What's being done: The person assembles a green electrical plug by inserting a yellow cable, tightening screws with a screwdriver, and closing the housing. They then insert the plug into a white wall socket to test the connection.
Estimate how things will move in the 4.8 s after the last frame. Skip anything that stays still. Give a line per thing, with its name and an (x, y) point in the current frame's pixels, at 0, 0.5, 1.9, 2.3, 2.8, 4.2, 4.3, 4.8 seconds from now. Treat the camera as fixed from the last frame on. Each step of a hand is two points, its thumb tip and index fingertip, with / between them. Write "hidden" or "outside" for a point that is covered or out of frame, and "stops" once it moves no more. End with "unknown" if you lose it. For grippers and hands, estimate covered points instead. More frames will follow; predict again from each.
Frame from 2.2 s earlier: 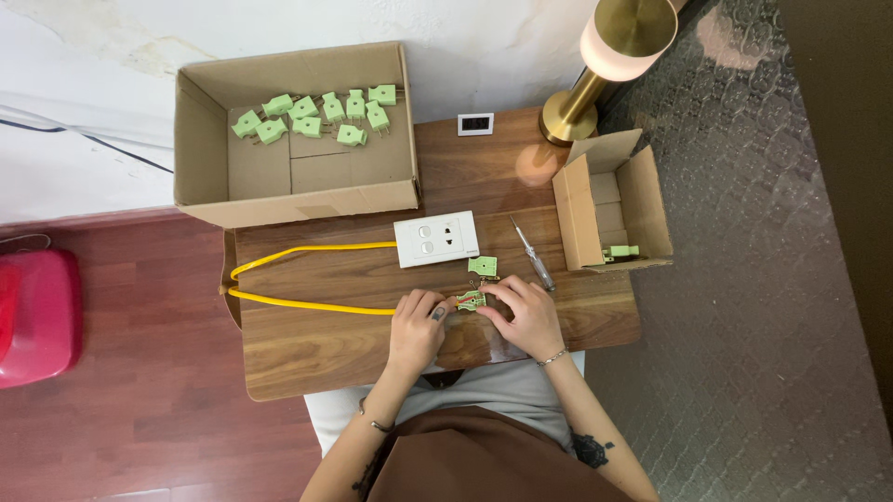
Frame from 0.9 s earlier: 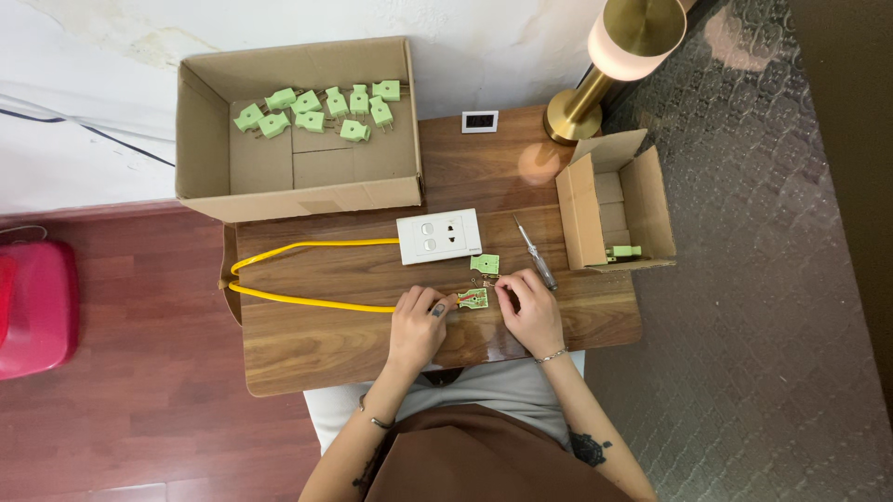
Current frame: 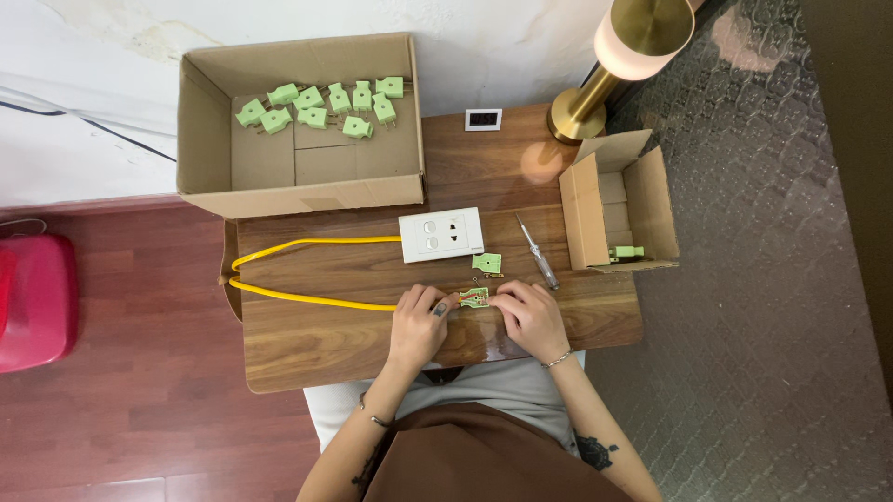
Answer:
brass plug prong: (495, 276) (495, 276) (494, 278) (493, 290) stops
right hand: (496, 302)/(492, 306) (498, 301)/(488, 302) (505, 282)/(503, 281) (497, 294)/(493, 293) (497, 295)/(493, 293) (486, 302)/(486, 295) (485, 302)/(485, 295) (501, 277)/(494, 268)

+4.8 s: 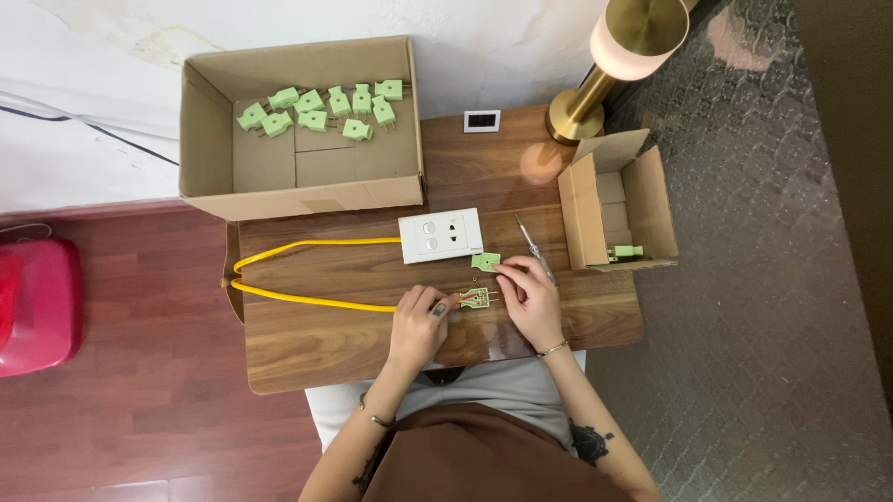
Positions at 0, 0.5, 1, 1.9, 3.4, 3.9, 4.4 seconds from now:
green plug cover: (486, 261) (486, 264) (497, 264) (489, 283) (474, 298) stops
left hand: (453, 299)/(454, 302) (456, 301)/(454, 301) (456, 300)/(453, 301) (455, 299)/(452, 303) (454, 300)/(455, 301) (456, 302)/(454, 301) (478, 309)/(472, 297)
right hand: (500, 277)/(494, 268) (494, 278)/(490, 262) (507, 271)/(505, 259) (489, 298)/(492, 274) (477, 309)/(476, 288) (477, 310)/(477, 293) (480, 307)/(478, 297)

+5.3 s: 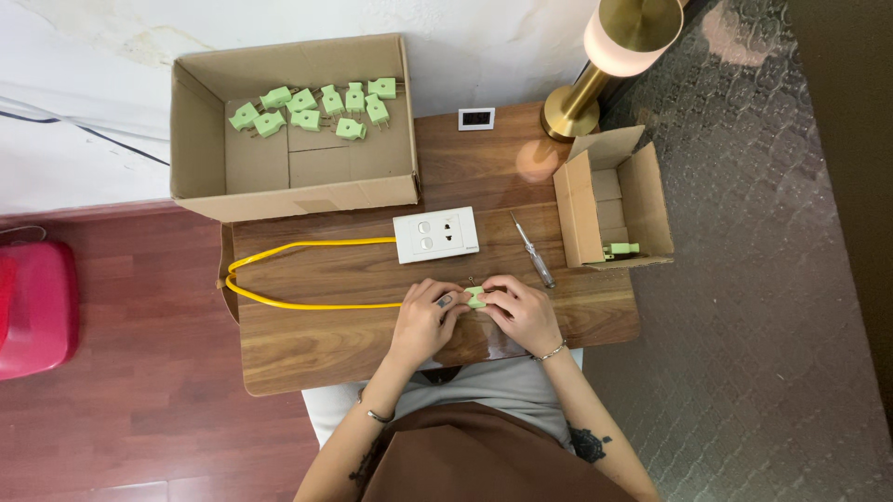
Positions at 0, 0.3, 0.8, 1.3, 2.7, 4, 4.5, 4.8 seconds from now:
left hand: (468, 307)/(463, 304) (464, 304)/(462, 304) (452, 293)/(464, 286) (455, 289)/(467, 285) (456, 285)/(452, 281) (467, 307)/(466, 300) (459, 311)/(465, 305) (459, 308)/(467, 306)

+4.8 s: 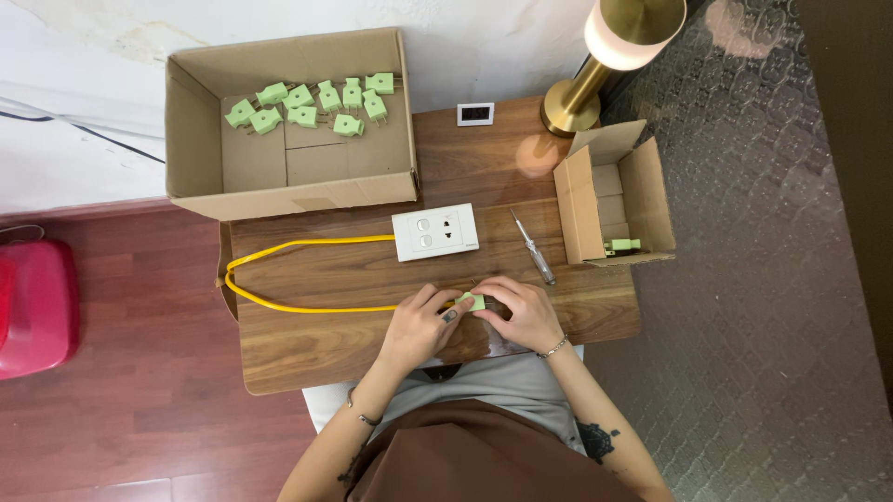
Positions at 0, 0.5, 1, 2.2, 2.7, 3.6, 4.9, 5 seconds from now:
green plug body: (473, 303) (476, 302) (462, 272) stops
clear-handled screwdriver: (533, 250) (533, 250) (533, 250) (533, 250) (533, 250) (530, 247) (505, 299) (505, 299)
left hand: (459, 307)/(467, 304) (464, 309)/(468, 301) (459, 285)/(459, 277) stops
right hand: (476, 310)/(474, 295) (481, 306)/(482, 288) (485, 289)/(481, 283) (481, 276)/(480, 279) (469, 280)/(470, 280) (528, 271)/(537, 251) (519, 314)/(514, 307) (518, 314)/(513, 307)

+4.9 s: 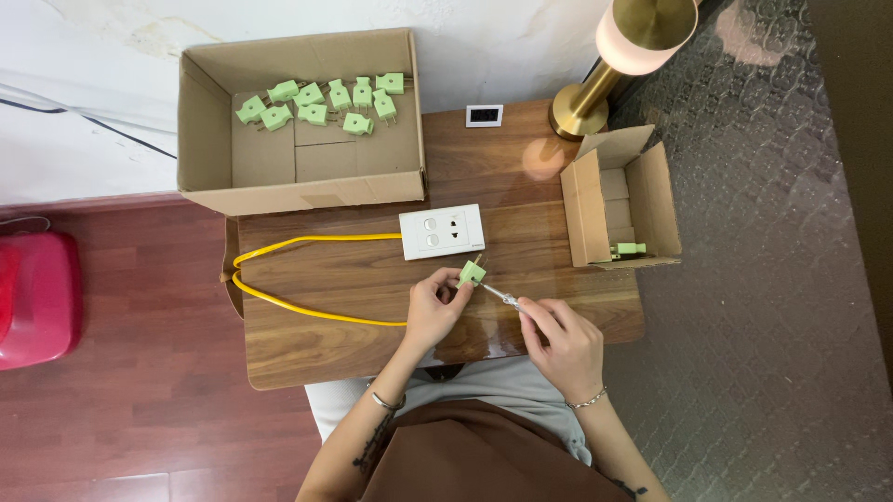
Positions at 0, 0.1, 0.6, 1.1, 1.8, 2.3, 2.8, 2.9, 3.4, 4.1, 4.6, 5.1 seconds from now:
right hand: (525, 315)/(520, 308) (523, 315)/(519, 308) (521, 314)/(515, 308) (520, 316)/(511, 308) (509, 310)/(523, 305) stops

